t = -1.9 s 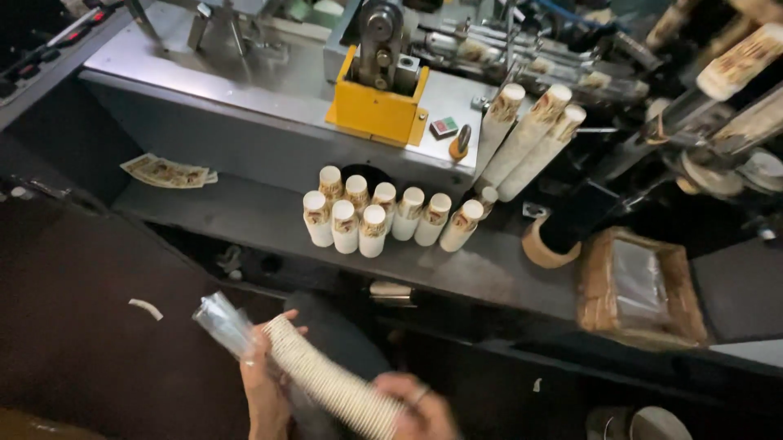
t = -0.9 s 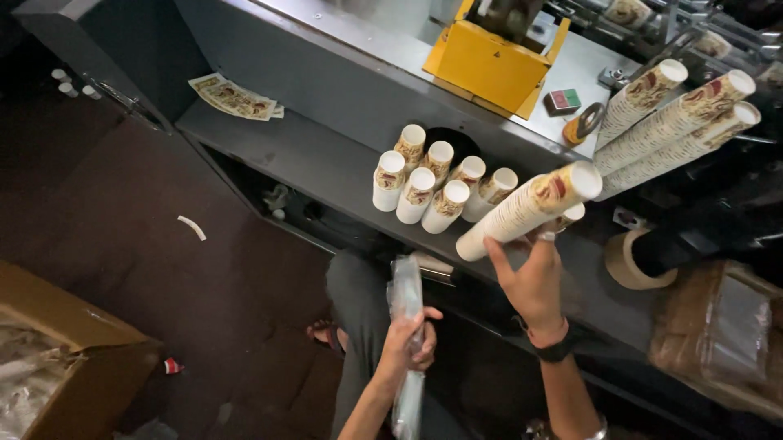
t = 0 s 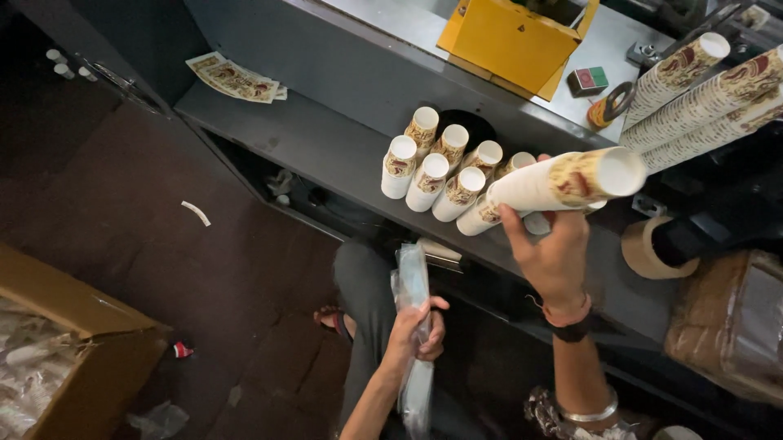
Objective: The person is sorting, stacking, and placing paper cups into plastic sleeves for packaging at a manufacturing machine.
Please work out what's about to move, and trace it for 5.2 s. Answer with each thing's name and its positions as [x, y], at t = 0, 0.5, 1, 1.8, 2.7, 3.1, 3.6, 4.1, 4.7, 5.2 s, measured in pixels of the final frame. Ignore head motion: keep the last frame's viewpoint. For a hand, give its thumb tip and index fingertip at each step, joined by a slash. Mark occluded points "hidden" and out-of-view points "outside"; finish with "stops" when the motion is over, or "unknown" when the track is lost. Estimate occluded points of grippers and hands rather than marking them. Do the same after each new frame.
long stack of paper cups: [563, 181] [542, 233] [535, 215] [629, 250] outside outside hidden hidden hidden hidden
long stack of paper cups: [716, 128] [716, 128] [716, 128] [716, 128] [716, 128] [716, 128] [726, 178] [624, 233] [630, 215] [682, 250]
right hand: [504, 210]/[536, 169] [527, 240]/[560, 206] [518, 227]/[549, 192] [587, 253]/[623, 240] [722, 166]/outside [758, 115]/outside [659, 205]/[703, 190] [561, 256]/[585, 228] [560, 247]/[581, 225] [604, 272]/[642, 243]

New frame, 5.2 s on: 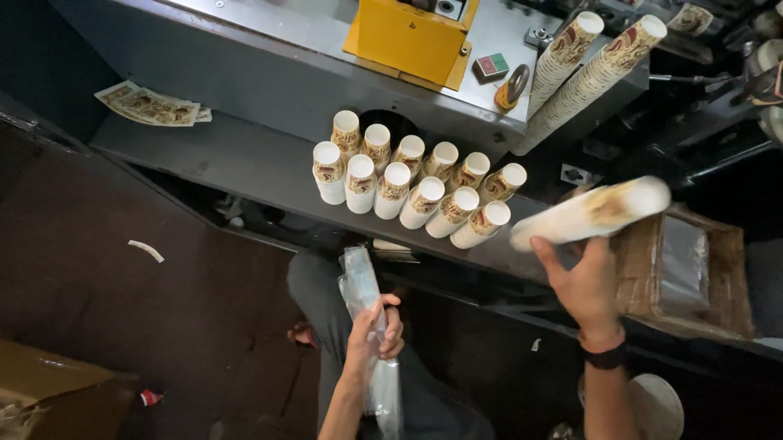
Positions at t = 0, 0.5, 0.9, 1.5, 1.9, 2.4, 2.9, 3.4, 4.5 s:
bundle of clear plastic sleeves: [372, 335] [374, 336] [375, 333] [374, 331] [375, 328] [374, 331] [381, 329] [379, 332] [426, 333]
long stack of paper cups: [590, 213] [537, 229] [578, 215] [553, 225] hidden hidden hidden hidden hidden
short stack of paper cups: hidden hidden [504, 240] [504, 240] [504, 240] [526, 237] [543, 258] [534, 255] [498, 237]
left hand: [374, 304]/[397, 303] [376, 302]/[400, 301] [378, 300]/[401, 301] [377, 301]/[400, 300] [376, 300]/[399, 297] [375, 301]/[398, 297] [380, 299]/[402, 297] [377, 298]/[399, 295] [418, 356]/[413, 317]
right hand: [535, 243]/[564, 211] [509, 246]/[540, 206] [534, 239]/[573, 195] [525, 241]/[547, 223] [528, 221]/[552, 200] [520, 245]/[541, 224] [532, 263]/[558, 252] [523, 263]/[566, 237] [424, 350]/[423, 337]

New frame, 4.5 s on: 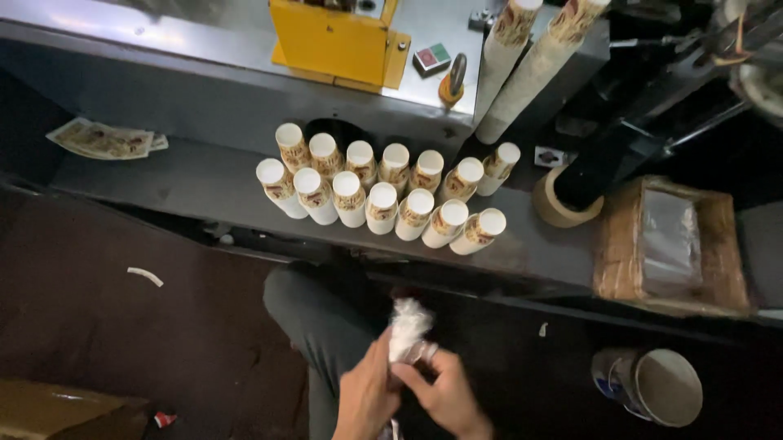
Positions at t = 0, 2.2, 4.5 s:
bundle of clear plastic sleeves: [404, 342] [420, 380] hidden
left hand: [400, 366]/[391, 326] [404, 386]/[407, 392] [326, 378]/[316, 360]

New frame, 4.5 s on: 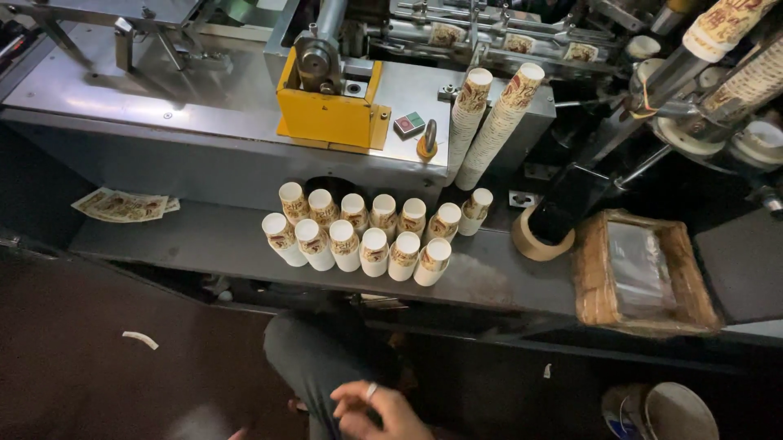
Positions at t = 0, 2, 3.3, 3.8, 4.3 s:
bundle of clear plastic sleeves: hidden [414, 434] hidden hidden [333, 417]
short stack of paper cups: [432, 262] [432, 262] outside hidden hidden
left hand: [321, 429]/[311, 409] outside unknown
right hand: [343, 414]/[338, 400] outside [357, 418]/[352, 431] [359, 436]/[350, 386] outside/[336, 415]

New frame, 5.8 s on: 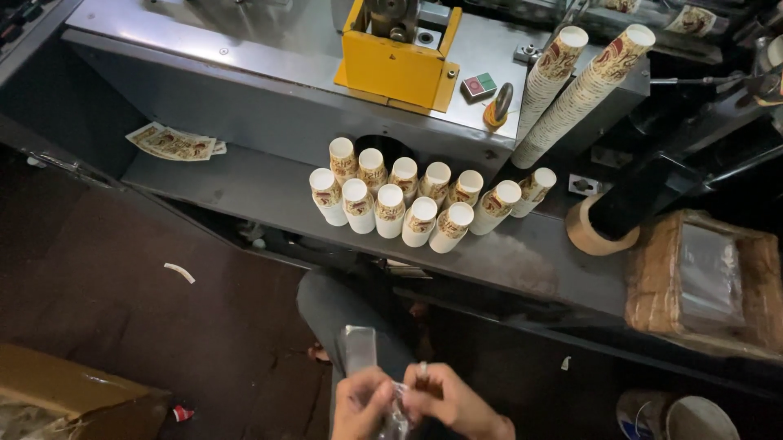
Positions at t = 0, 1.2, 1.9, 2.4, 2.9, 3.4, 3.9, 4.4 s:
bundle of clear plastic sleeves: [362, 361] [399, 306] [341, 374] [352, 370] [368, 364] [386, 377] [349, 355] hidden
short stack of paper cups: [450, 227] [389, 393] [385, 408] hidden hidden hidden hidden hidden
clear plastic sleeve: hidden hidden hidden hidden hidden [407, 383] [385, 401] [437, 402]
left hand: [390, 390]/[392, 396] [425, 333]/[428, 337] [366, 402]/[374, 383] unknown
right hand: [408, 393]/[411, 401] [429, 356]/[418, 364] [384, 375]/[377, 371] [388, 375]/[383, 345] [363, 396]/[366, 382] [426, 355]/[422, 368] [407, 349]/[400, 363] [417, 424]/[419, 423]

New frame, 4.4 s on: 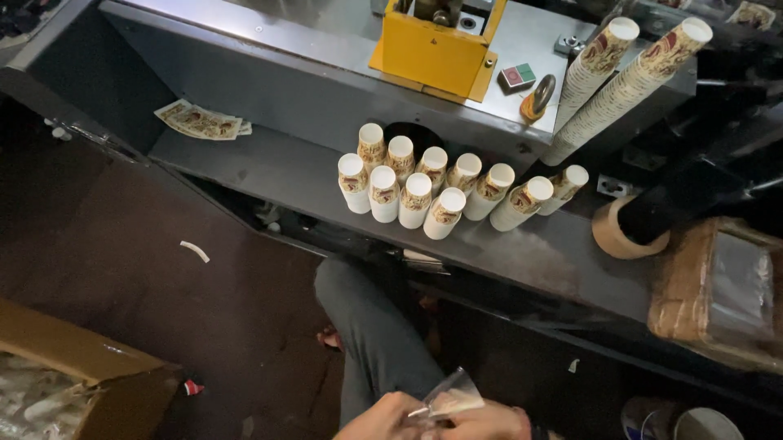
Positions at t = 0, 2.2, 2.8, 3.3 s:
left hand: [421, 416]/[425, 414] [415, 425]/[381, 368] [418, 378]/[421, 379] [416, 370]/[424, 372]
right hand: [428, 419]/[430, 418] [381, 386]/[378, 363] [443, 344]/[440, 341] [449, 346]/[443, 350]

